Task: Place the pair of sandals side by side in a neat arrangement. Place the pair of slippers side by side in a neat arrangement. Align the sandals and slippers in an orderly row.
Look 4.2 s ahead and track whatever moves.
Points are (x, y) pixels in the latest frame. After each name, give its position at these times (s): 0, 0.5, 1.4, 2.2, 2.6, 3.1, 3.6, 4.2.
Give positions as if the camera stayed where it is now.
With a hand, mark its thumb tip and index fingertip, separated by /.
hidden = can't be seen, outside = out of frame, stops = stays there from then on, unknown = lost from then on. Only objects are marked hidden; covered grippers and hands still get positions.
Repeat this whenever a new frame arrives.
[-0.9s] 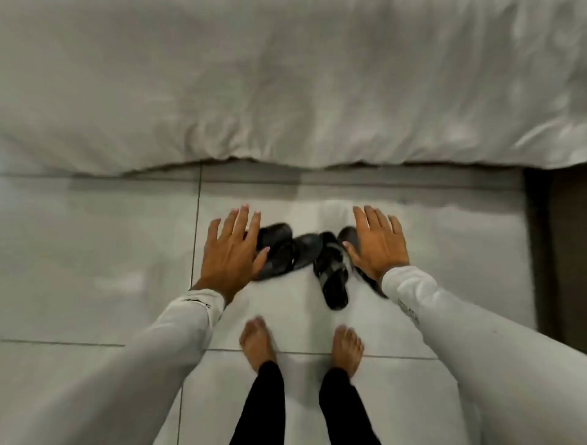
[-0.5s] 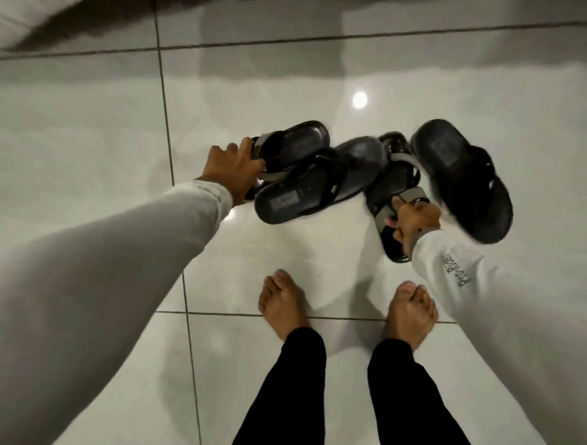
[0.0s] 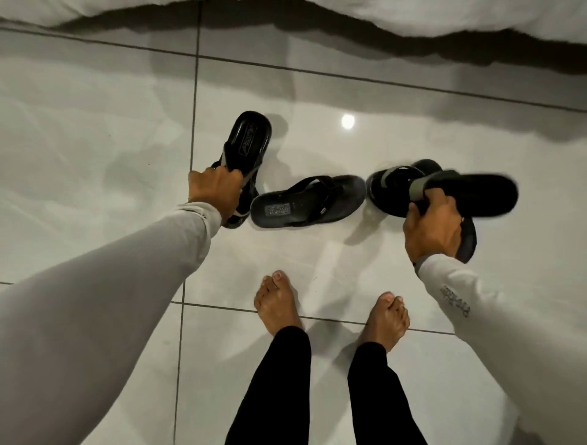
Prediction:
black sandal with grey straps: (241, 169) (206, 163) (228, 133) (228, 133) (228, 133) (228, 133) (228, 133) (236, 132)
black sandal with grey straps: (440, 194) (291, 137) (274, 132) (274, 132) (274, 132) (274, 132) (274, 132) (278, 137)
black flip-flop slipper: (308, 202) (308, 202) (308, 202) (346, 227) (418, 180) (439, 168) (447, 168) (447, 168)
black flip-flop slipper: (449, 216) (449, 216) (449, 216) (460, 205) (494, 181) (497, 170) stops
left hand: (235, 189)/(230, 184) (198, 170)/(190, 155) (251, 167)/(245, 143) (392, 244)/(381, 234) (452, 206)/(450, 189) (463, 198)/(465, 181) (359, 193)/(349, 151) (238, 145)/(220, 117)
right hand: (414, 205)/(426, 196) (301, 134)/(296, 115) (342, 184)/(335, 157) (482, 230)/(481, 212) (513, 205)/(515, 190) (515, 194)/(520, 177) (424, 195)/(439, 159) (283, 152)/(282, 129)

